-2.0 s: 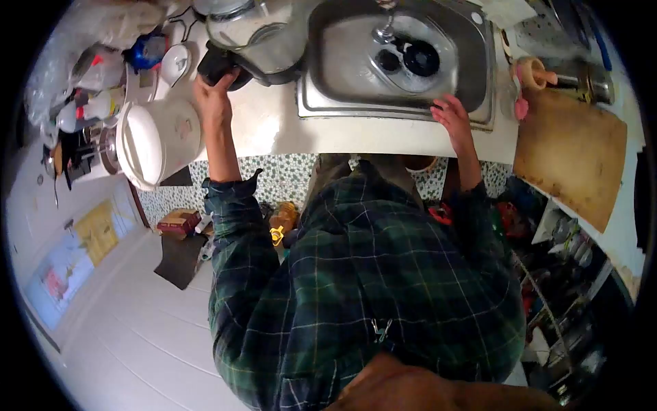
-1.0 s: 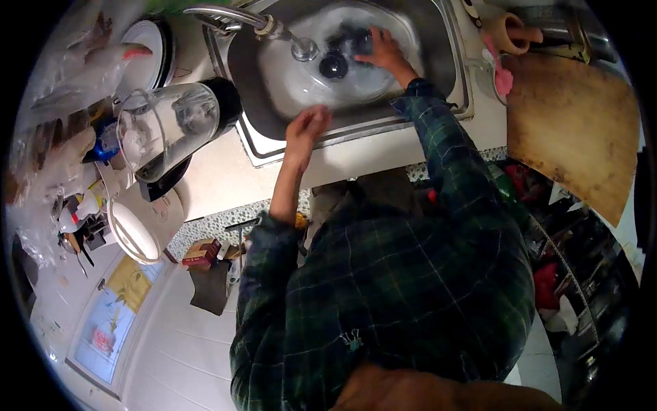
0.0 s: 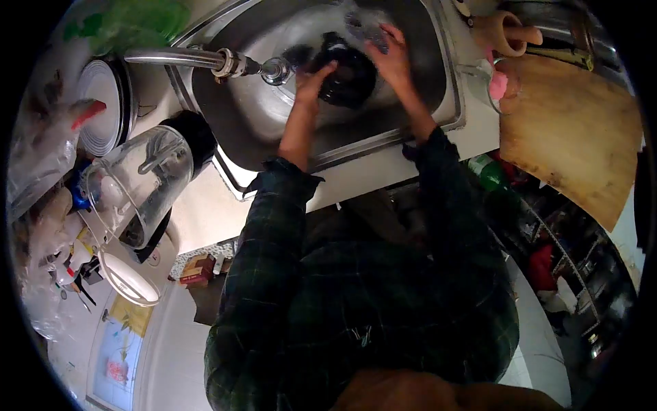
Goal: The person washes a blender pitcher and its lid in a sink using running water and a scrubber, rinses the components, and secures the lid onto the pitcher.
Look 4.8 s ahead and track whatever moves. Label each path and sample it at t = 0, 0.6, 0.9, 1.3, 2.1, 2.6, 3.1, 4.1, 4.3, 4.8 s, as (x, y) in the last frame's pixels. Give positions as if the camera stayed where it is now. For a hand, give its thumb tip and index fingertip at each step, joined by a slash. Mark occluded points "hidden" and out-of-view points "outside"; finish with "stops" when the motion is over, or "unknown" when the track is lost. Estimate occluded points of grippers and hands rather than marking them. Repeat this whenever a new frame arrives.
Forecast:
large black blender lid: (346, 75) (328, 71) (316, 68) (317, 66) (333, 56) (351, 70) (392, 60) (403, 80) (366, 73) (315, 100)
small black lid cap: (299, 55) (299, 55) (299, 55) (299, 55) (299, 55) (318, 46) (332, 40) (337, 119) (316, 128) (335, 130)
gray mesh scrubber: (368, 29) (352, 72) (338, 60) (332, 60) (339, 38) hidden hidden (385, 83) stops
left hand: (338, 65)/(317, 62) (311, 67)/(307, 64) (301, 67)/(297, 63) (308, 63)/(303, 59) (342, 71)/(327, 62) (350, 113)/(362, 99) (329, 56)/(329, 27) (300, 106)/(347, 82) (281, 114)/(331, 93) (247, 100)/(266, 106)
right hand: (364, 43)/(377, 32) (367, 83)/(357, 68) (350, 63)/(345, 48) (333, 72)/(331, 61) (355, 62)/(347, 46) (396, 70)/(396, 50) (390, 78)/(424, 49) (391, 104)/(443, 65) (360, 85)/(399, 51) (343, 96)/(326, 97)

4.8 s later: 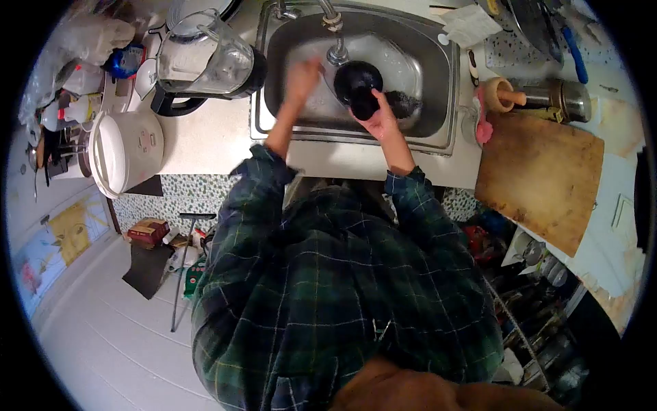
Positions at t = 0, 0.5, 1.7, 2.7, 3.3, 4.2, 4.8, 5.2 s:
large black blender lid: (357, 81) (362, 66) (375, 73) (302, 95) (294, 86) (298, 80) (302, 75) (303, 84)
small black lid cap: (363, 104) (348, 80) (384, 89) (361, 87) (327, 87) (341, 93) (349, 91) (396, 49)
curved chrome faucet with spray head: (338, 54) (338, 54) (338, 54) (338, 54) (310, 60) (311, 72) (319, 67) (311, 47)
left hand: (319, 55)/(322, 72) (303, 17)/(307, 20) (354, 91)/(357, 75) (287, 98)/(291, 95) (276, 89)/(280, 79) (312, 106)/(316, 100) (311, 101)/(315, 96) (312, 106)/(315, 101)
right hand: (376, 88)/(362, 88) (359, 73)/(361, 72) (397, 85)/(396, 79) (341, 68)/(347, 37) (309, 65)/(315, 52) (318, 70)/(323, 59) (324, 74)/(328, 58) (367, 46)/(358, 34)

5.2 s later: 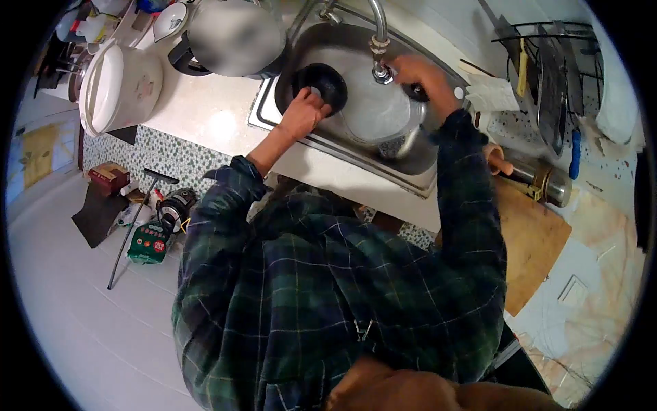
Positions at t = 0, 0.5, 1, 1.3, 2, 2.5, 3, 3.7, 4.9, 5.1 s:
large black blender lid: (319, 89) (332, 115) (362, 144) (368, 148) (375, 91) (365, 106) (271, 50) (273, 70) (254, 98) (246, 104)
small black lid cap: (417, 89) (358, 39) (357, 49) (358, 47) (477, 156) (454, 117) (371, 266) (257, 219) (290, 115) (283, 117)
left hand: (320, 113)/(324, 110) (331, 144)/(336, 140) (356, 169)/(357, 164) (351, 155)/(353, 150) (316, 75)/(348, 66) (341, 106)/(346, 96) (182, 79)/(222, 44) (213, 87)/(234, 53) (217, 99)/(239, 78) (209, 101)/(234, 78)
right hand: (393, 77)/(388, 62) (330, 28)/(346, 24) (333, 18)/(348, 29) (350, 17)/(348, 29) (490, 175)/(491, 143) (430, 125)/(479, 103) (352, 274)/(434, 200) (242, 207)/(174, 137) (275, 144)/(299, 88) (274, 151)/(296, 97)

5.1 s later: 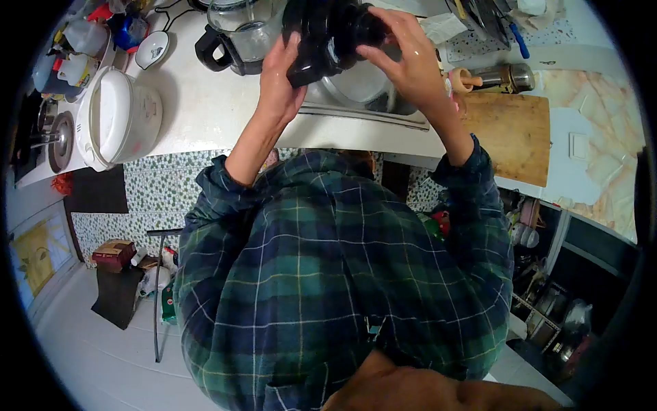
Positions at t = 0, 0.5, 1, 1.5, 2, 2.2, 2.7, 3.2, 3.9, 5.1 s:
clear blender pitcher with black handle: (244, 29) (244, 29) (244, 29) (244, 29) (244, 29) (244, 29) (249, 39) (252, 36) (245, 46) (232, 37)
large black blender lid: (321, 37) (336, 31) (348, 27) (339, 24) (322, 16) outside (217, 6) (215, 9) (216, 13) (220, 9)
small black lid cap: (368, 27) (390, 39) (393, 34) (387, 25) (357, 20) outside outside outside hidden outside
left hand: (291, 37)/(304, 24) (301, 43)/(313, 22) (298, 34)/(318, 17) (298, 20)/(323, 13) (282, 19)/(310, 12) (239, 14)/(266, 3) (211, 49)/(203, 35) (233, 50)/(222, 55) (246, 52)/(237, 53) (239, 58)/(233, 53)
right hand: (363, 51)/(374, 14) (399, 68)/(394, 40) (414, 66)/(389, 59) (398, 56)/(376, 34) (359, 46)/(354, 2) (316, 7)/outside outside (226, 22)/outside (213, 29)/(203, 3) (231, 37)/(245, 3)

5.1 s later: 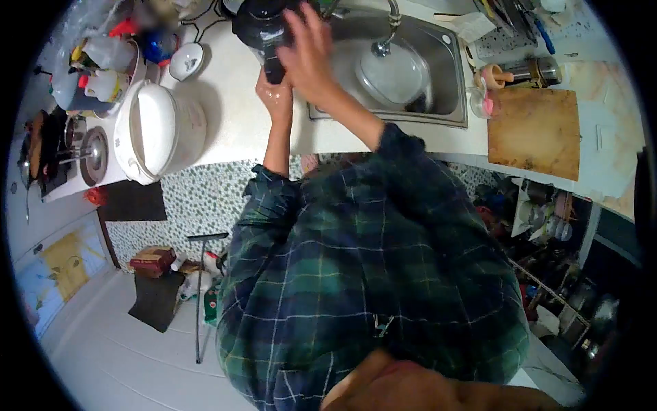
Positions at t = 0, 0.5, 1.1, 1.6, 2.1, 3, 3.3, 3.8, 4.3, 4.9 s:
clear blender pitcher with black handle: (273, 46) (279, 75) (353, 124) (374, 116) (383, 112) (352, 113) (316, 77) (284, 73) (297, 79) (294, 67)
large black blender lid: (271, 21) (247, 4) (302, 15) (385, 48) (270, 7) (329, 64) (291, 29) (277, 42) (285, 42) outside
small black lid cap: (269, 8) hidden hidden hidden outside (276, 6) (284, 13) (273, 24) (277, 28) outside
left hand: (288, 68)/(281, 63) (256, 81)/(247, 76) (266, 147)/(234, 143) (303, 152)/(275, 148) (246, 236)/(215, 207) (311, 128)/(297, 125) (306, 90)/(294, 91) (314, 83)/(299, 85) (348, 88)/(328, 86) (282, 109)/(282, 105)
right hand: (286, 49)/(297, 15) (298, 62)/outside (206, 261)/(197, 182) (390, 222)/(318, 155) unknown

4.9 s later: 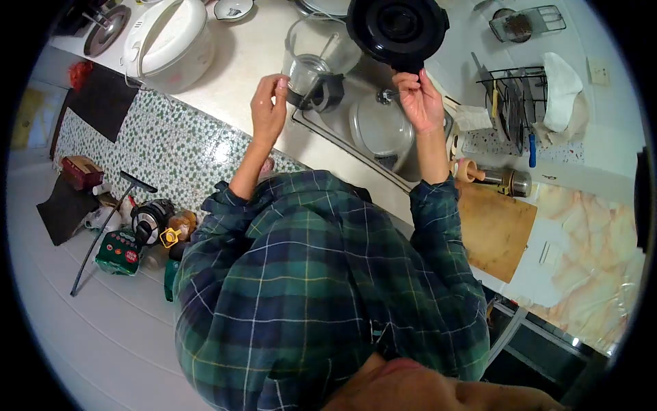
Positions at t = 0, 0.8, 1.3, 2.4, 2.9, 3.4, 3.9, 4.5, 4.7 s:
clear blender pitcher with black handle: (318, 57) (321, 59) (317, 60) (310, 71) (311, 65) (305, 78) stops
large black blender lid: (397, 25) (447, 81) (440, 80) (431, 79) (342, 41) (318, 42) (319, 46) stops
small black lid cap: (396, 23) hidden hidden hidden hidden (326, 30) (323, 35) stops
left hand: (285, 82)/(287, 81) (346, 102)/(340, 101) (331, 95)/(332, 99) (335, 121)/(329, 124) (357, 97)/(352, 94) (272, 73)/(271, 66) (293, 29)/(293, 15) (277, 36)/(276, 22) (275, 50)/(274, 34)
right hand: (423, 71)/(409, 61) (450, 126)/(447, 109) (438, 131)/(437, 111) (433, 130)/(433, 108) (380, 74)/(384, 50) (357, 72)/(355, 44) (321, 63)/(332, 15) (330, 71)/(362, 27) (332, 93)/(372, 55)

